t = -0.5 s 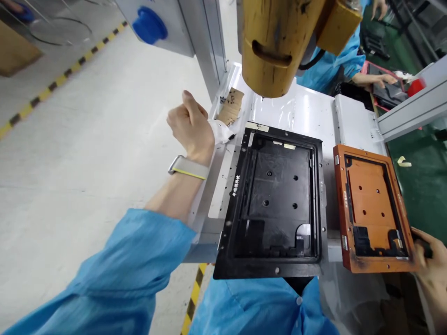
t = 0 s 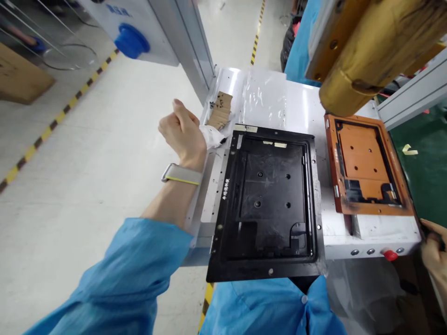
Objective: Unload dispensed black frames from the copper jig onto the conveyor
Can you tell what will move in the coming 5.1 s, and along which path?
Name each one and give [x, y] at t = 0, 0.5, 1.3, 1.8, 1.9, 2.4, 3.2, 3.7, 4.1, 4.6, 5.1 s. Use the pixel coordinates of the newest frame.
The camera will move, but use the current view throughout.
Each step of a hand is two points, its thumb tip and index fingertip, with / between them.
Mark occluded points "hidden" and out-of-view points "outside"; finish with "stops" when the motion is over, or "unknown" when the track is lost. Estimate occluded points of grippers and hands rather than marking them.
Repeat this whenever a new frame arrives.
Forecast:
black hinged jig lid: [267, 203] [267, 203] [290, 222] hidden hidden hidden hidden hidden hidden hidden hidden
thin black plastic frame: [269, 200] [269, 200] [269, 200] [261, 198] [263, 200] [289, 256] [263, 299] [245, 310] outside outside hidden

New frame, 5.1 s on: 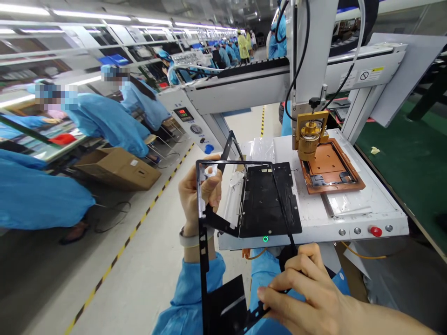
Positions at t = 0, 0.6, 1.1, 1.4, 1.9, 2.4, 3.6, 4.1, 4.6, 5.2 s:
thin black plastic frame: [246, 247] [240, 258] [230, 260] [228, 261] [226, 264] [227, 264] [293, 215] [444, 222] [300, 195] [267, 199]
left hand: [217, 173]/[225, 167] [214, 171]/[228, 178] [202, 171]/[216, 187] [202, 170]/[207, 195] [197, 172]/[200, 195] [198, 175]/[217, 189] unknown
right hand: [267, 297]/[262, 293] [254, 325]/[255, 310] [235, 332]/[240, 316] [238, 330]/[242, 314] [250, 322]/[245, 311] [247, 317]/[247, 306] [308, 298]/[304, 282] [419, 264]/[418, 259] [298, 233]/[297, 231] [267, 228]/[271, 226]

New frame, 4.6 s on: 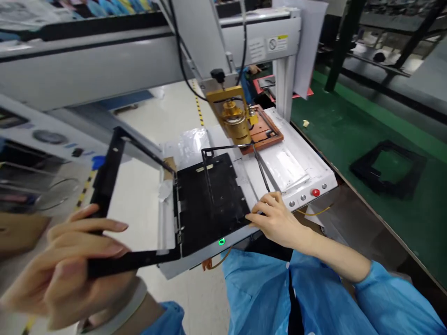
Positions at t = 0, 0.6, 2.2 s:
black hinged jig lid: [136, 207] [112, 211] [209, 204]
thin black plastic frame: [236, 184] [201, 200] [209, 203]
left hand: [41, 271]/[101, 271] outside/[63, 291] [263, 233]/[265, 236]
right hand: [247, 222]/[248, 219] [215, 230]/[222, 225] [289, 222]/[289, 224]

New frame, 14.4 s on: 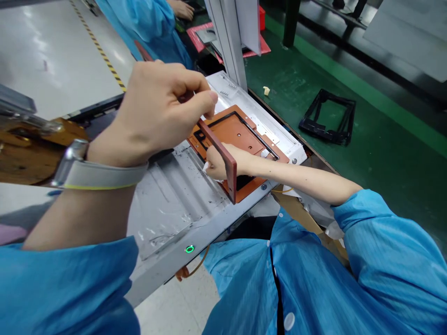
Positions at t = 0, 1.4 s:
white wiping tissue: [208, 168] [298, 182]
copper hinged jig lid: [199, 126] [230, 138]
left hand: [209, 97]/[207, 114] [256, 107]/[243, 116]
right hand: [210, 169]/[214, 170] [304, 176]/[302, 185]

